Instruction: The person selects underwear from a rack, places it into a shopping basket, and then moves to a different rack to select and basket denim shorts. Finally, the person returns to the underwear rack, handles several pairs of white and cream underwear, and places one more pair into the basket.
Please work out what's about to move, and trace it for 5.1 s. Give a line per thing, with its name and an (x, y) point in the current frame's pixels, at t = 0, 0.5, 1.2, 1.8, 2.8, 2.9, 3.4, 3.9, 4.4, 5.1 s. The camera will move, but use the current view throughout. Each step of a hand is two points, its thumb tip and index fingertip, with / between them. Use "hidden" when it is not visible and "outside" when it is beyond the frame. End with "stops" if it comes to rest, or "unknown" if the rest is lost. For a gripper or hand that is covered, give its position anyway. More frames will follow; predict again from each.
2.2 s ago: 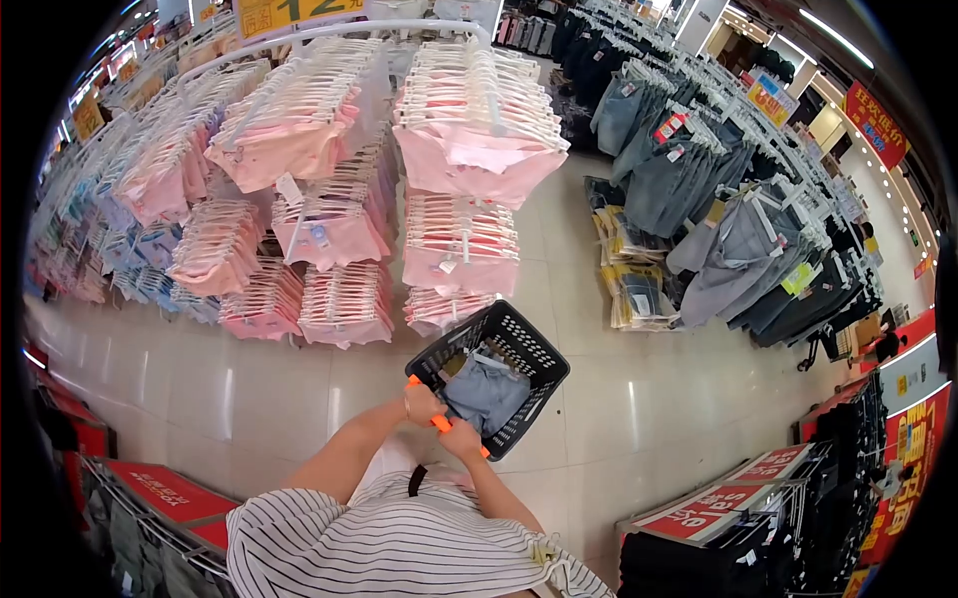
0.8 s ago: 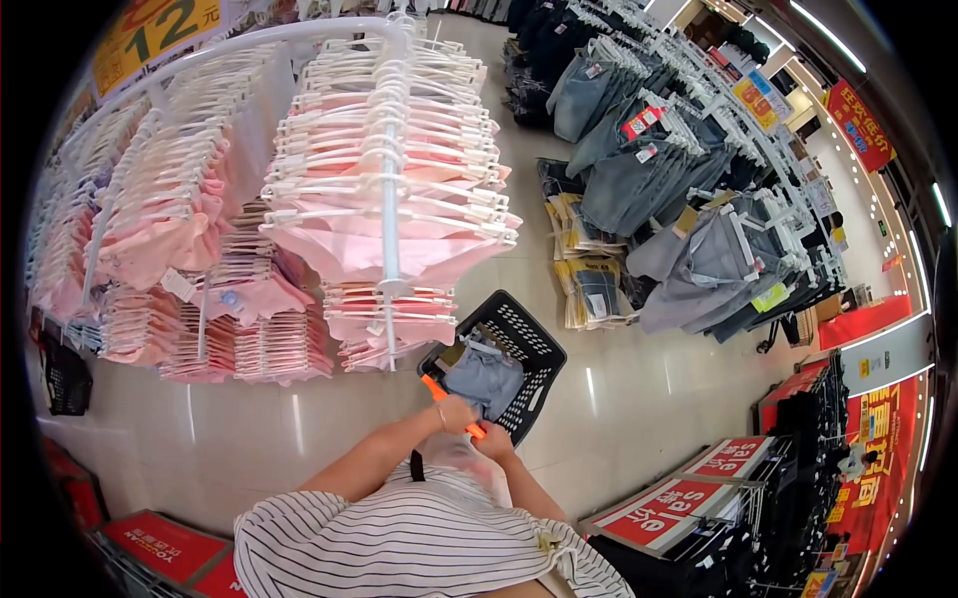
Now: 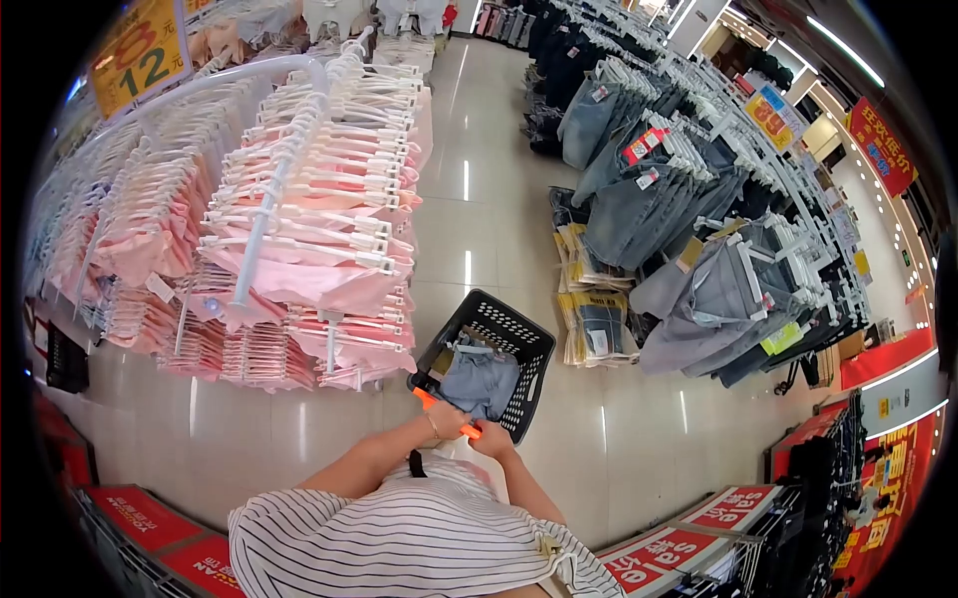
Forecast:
black shopping basket with orange handle: (484, 366) (496, 335) (496, 261) (499, 226) (479, 180) (473, 176) (450, 150) (443, 124) (426, 161) (424, 202)
grey-blue denim shorts on white hanger: (479, 383) (479, 383) (479, 383) (479, 383) (479, 383) (479, 383) (479, 383) (479, 383) (479, 383) (423, 197)
left hand: (461, 434)/(461, 422) (491, 399)/(488, 390) (517, 324)/(514, 321) (523, 281)/(520, 280) (510, 219)/(507, 220) (506, 212)/(504, 212) (486, 181)/(483, 182) (471, 151)/(464, 154) (434, 173)/(434, 181) (414, 213)/(414, 226)
right hand: (472, 439)/(476, 431) (503, 403)/(504, 396) (528, 324)/(530, 319) (534, 275)/(534, 272) (519, 213)/(516, 209) (515, 205)/(512, 202) (493, 174)/(490, 172) (472, 150)/(466, 149) (460, 132)/(455, 138) (445, 192)/(453, 189)

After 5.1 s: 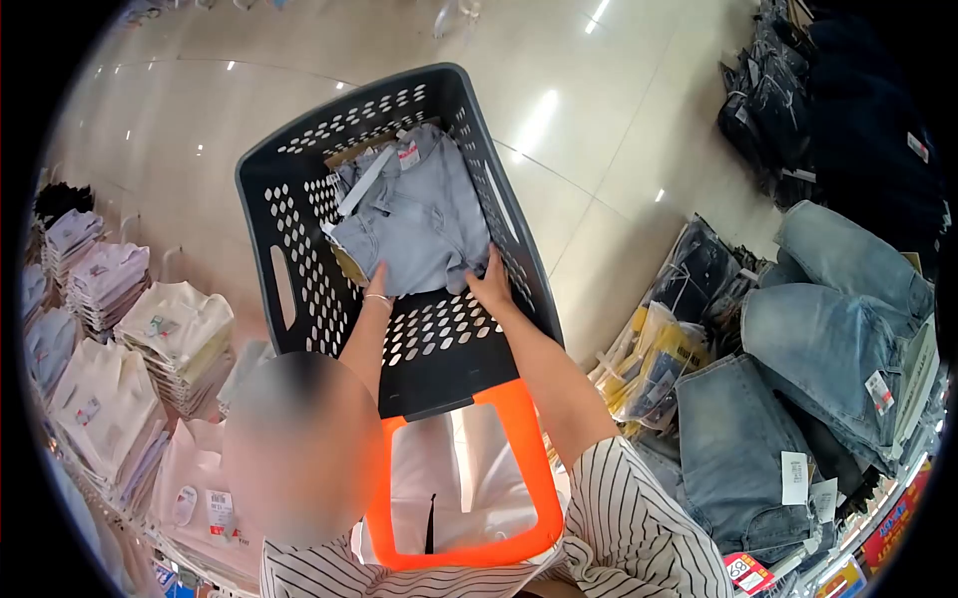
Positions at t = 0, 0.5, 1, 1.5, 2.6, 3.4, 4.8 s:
black shopping basket with orange handle: (401, 254) (401, 254) (401, 254) (401, 254) (401, 254) (401, 254) (440, 443)
grey-blue denim shorts on white hanger: (416, 217) (421, 240) (452, 332) (609, 582) (702, 578) outside outside
left hand: (384, 256)/(384, 264) (403, 249)/(405, 253) (441, 310)/(456, 312) outside outside/(759, 581) outside outside/(417, 591)
right hand: (463, 269)/(493, 243) (473, 289)/(462, 286) (489, 459)/(463, 444) (719, 580)/(711, 571) outside outside outside

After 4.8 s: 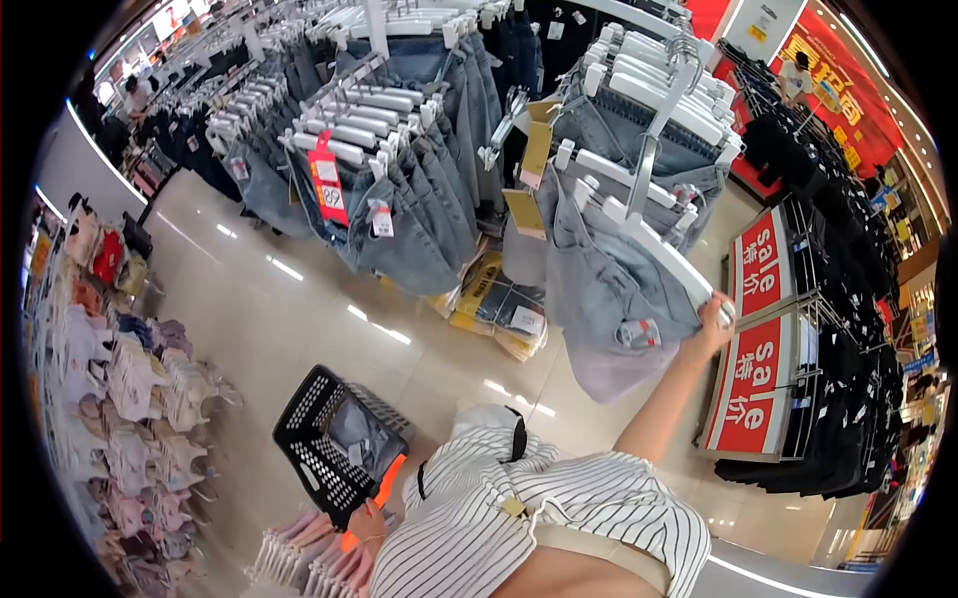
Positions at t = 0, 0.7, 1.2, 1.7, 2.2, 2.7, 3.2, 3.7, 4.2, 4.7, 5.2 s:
black shopping basket with orange handle: (341, 446) (378, 459) (378, 452) (379, 481) (369, 476) stops
grey-blue denim shorts on white hanger: (617, 284) (581, 247) stops
grey-blue denim shorts on white hanger: (359, 431) (359, 431) (359, 431) (359, 431) (396, 452) (383, 453) (416, 448) (424, 357) (479, 373) (563, 332) (541, 305)
left hand: (366, 497)/(367, 508) (396, 519)/(393, 530) (439, 516)/(428, 527) (430, 513)/(429, 525) (411, 460)/(399, 467) (377, 460)/(386, 465) (476, 447)/(466, 460) (373, 476)/(383, 447) (425, 382)/(426, 359) (537, 375)/(534, 337) (506, 412)/(502, 350)
right hand: (715, 297)/(713, 295) (676, 231)/(675, 234) (636, 284)/(647, 286) (608, 327)/(607, 333) (535, 362)/(538, 364) (497, 397)/(500, 399) (385, 417)/(389, 428) (464, 378)/(442, 373) (558, 354)/(542, 334) (615, 336)/(608, 330) (635, 354)/(635, 309)

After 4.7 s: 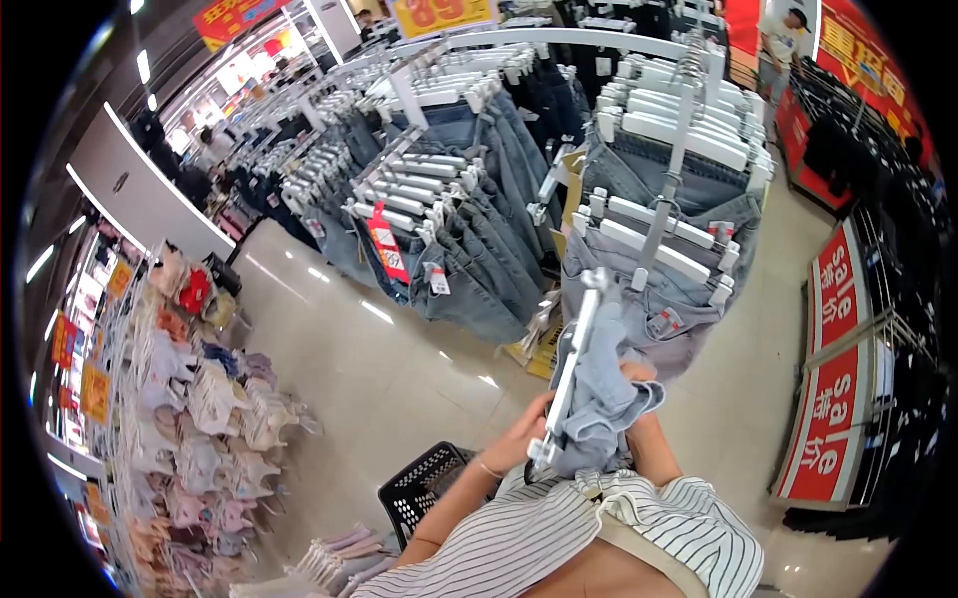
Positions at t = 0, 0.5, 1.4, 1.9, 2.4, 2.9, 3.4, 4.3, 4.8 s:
grey-blue denim shorts on white hanger: (602, 386) (578, 358) (622, 350) (627, 321) (624, 313) stops
grey-blue denim shorts on white hanger: (458, 502) (458, 502) (458, 502) (458, 502) (458, 502) (460, 499) (463, 499) (405, 476) (420, 395)
left hand: (553, 429)/(558, 393) (511, 461)/(518, 405) (584, 285)/(583, 267) (556, 278)/(541, 252) (423, 533)/(428, 535) (478, 512)/(485, 521) (473, 508)/(480, 507) (404, 527)/(419, 524) (361, 423)/(368, 403)
right hand: (615, 397)/(611, 390) (644, 414)/(648, 367) (722, 306)/(720, 305) (699, 309)/(720, 303) (593, 412)/(597, 418) (509, 431)/(514, 431) (512, 438)/(517, 438) (395, 431)/(394, 437) (444, 444)/(411, 459)

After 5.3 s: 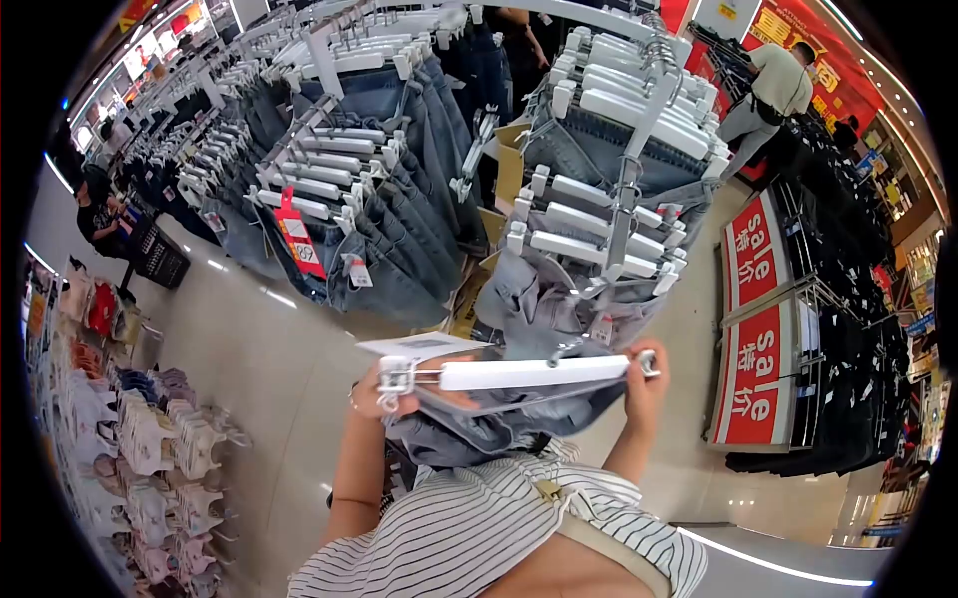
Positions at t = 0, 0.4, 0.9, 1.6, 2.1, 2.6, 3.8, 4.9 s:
grey-blue denim shorts on white hanger: (501, 411) (546, 334) (555, 320) (573, 299) (573, 299) (573, 299) (573, 299) hidden
grey-blue denim shorts on white hanger: hidden hidden hidden (400, 479) (421, 483) (379, 475) (510, 378) (582, 353)
left hand: (415, 412)/(450, 356) (519, 250)/(513, 240) (475, 276)/(473, 272) (406, 531)/(412, 529) (424, 488)/(427, 504) (379, 508)/(377, 510) (430, 479)/(422, 444) (515, 244)/(524, 263)
right hand: (631, 363)/(634, 347) (657, 315)/(660, 318) (648, 332)/(653, 323) (509, 377)/(506, 376) (527, 383)/(526, 384) (484, 434)/(482, 433) (551, 423)/(570, 387) (668, 320)/(667, 321)

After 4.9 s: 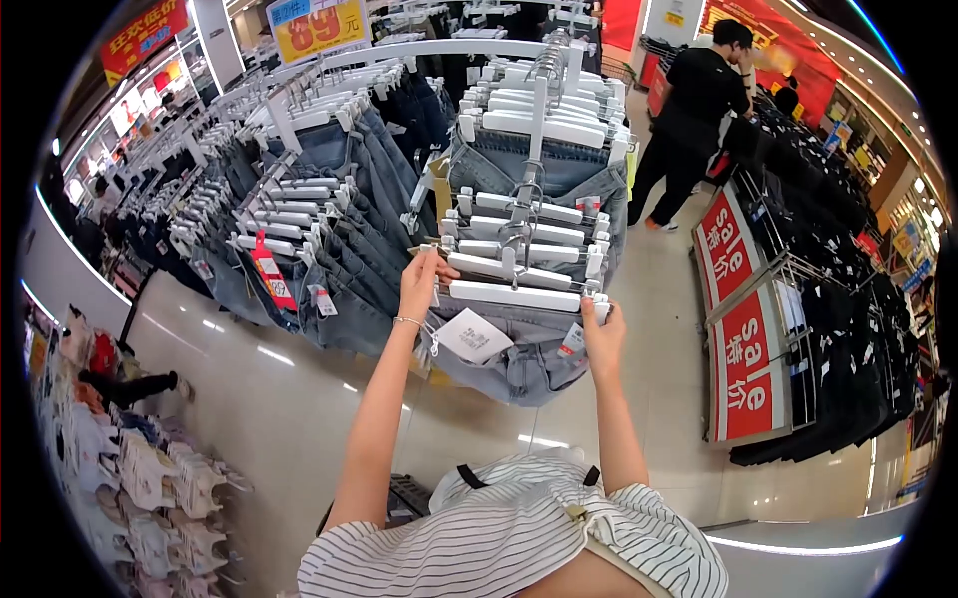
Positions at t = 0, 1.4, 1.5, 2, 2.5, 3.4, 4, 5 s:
grey-blue denim shorts on white hanger: (516, 347) (524, 377) (523, 378) (512, 366) (518, 351) (512, 334) stops
grey-blue denim shorts on white hanger: hidden hidden hidden hidden hidden (404, 512) (390, 514) (467, 377)
left hand: (431, 250)/(444, 267) (438, 313)/(435, 320) (443, 320)/(442, 320) (422, 338)/(424, 341) (391, 428)/(391, 427) (422, 502)/(423, 511) (399, 525)/(398, 529) (439, 366)/(431, 358)
right hand: (587, 298)/(593, 303) (593, 365)/(587, 366) (587, 371)/(586, 367) (596, 382)/(598, 380) (565, 414)/(570, 411) (450, 471)/(453, 472) (452, 475)/(450, 476) (504, 384)/(529, 383)

